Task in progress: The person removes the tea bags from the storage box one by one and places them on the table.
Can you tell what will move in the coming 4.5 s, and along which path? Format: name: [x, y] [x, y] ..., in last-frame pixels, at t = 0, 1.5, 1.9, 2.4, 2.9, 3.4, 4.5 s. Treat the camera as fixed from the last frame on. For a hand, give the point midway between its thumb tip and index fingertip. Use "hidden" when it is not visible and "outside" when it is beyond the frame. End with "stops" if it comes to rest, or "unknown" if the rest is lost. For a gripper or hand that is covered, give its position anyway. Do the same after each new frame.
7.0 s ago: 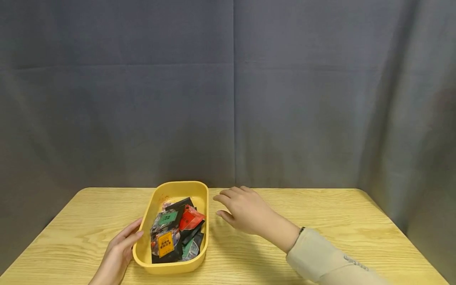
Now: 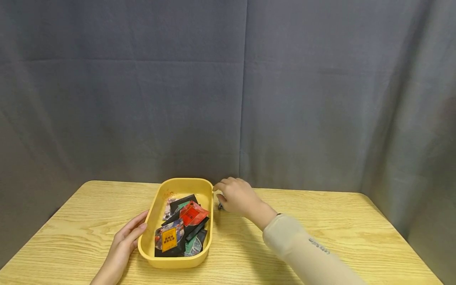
black tea bag with orange label: [170, 240] [166, 240] [165, 240] [166, 240] [163, 241] [161, 235] [187, 210]
right hand: [218, 191] [169, 231] [170, 235] [172, 228] [172, 231] [170, 224] [192, 208]

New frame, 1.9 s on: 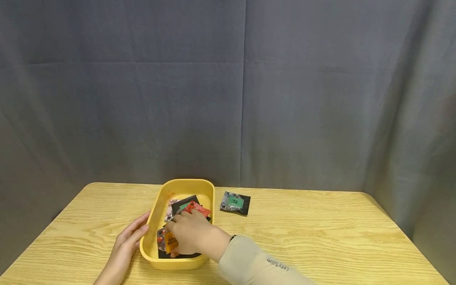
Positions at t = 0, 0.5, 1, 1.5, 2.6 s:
black tea bag with orange label: [167, 241] [168, 241] [165, 243] [162, 236] [189, 211]
right hand: [172, 236] [174, 229] [174, 233] [172, 226] [194, 208]

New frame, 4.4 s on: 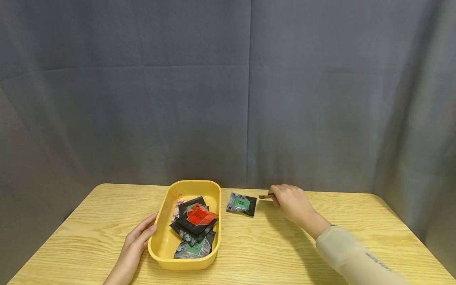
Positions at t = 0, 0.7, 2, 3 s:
right hand: [272, 193] [270, 202] [256, 200] [213, 199]

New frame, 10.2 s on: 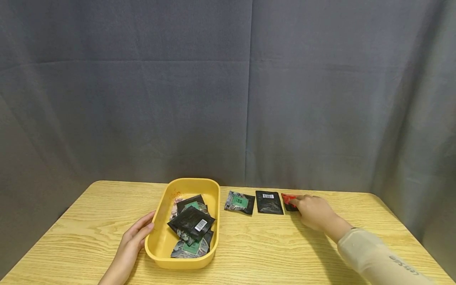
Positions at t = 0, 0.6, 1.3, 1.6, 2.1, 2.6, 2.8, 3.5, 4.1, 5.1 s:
right hand: [292, 202] [292, 206] [284, 202] [273, 202] [256, 203] [234, 201] [224, 204] [203, 211] [188, 221] [192, 220]

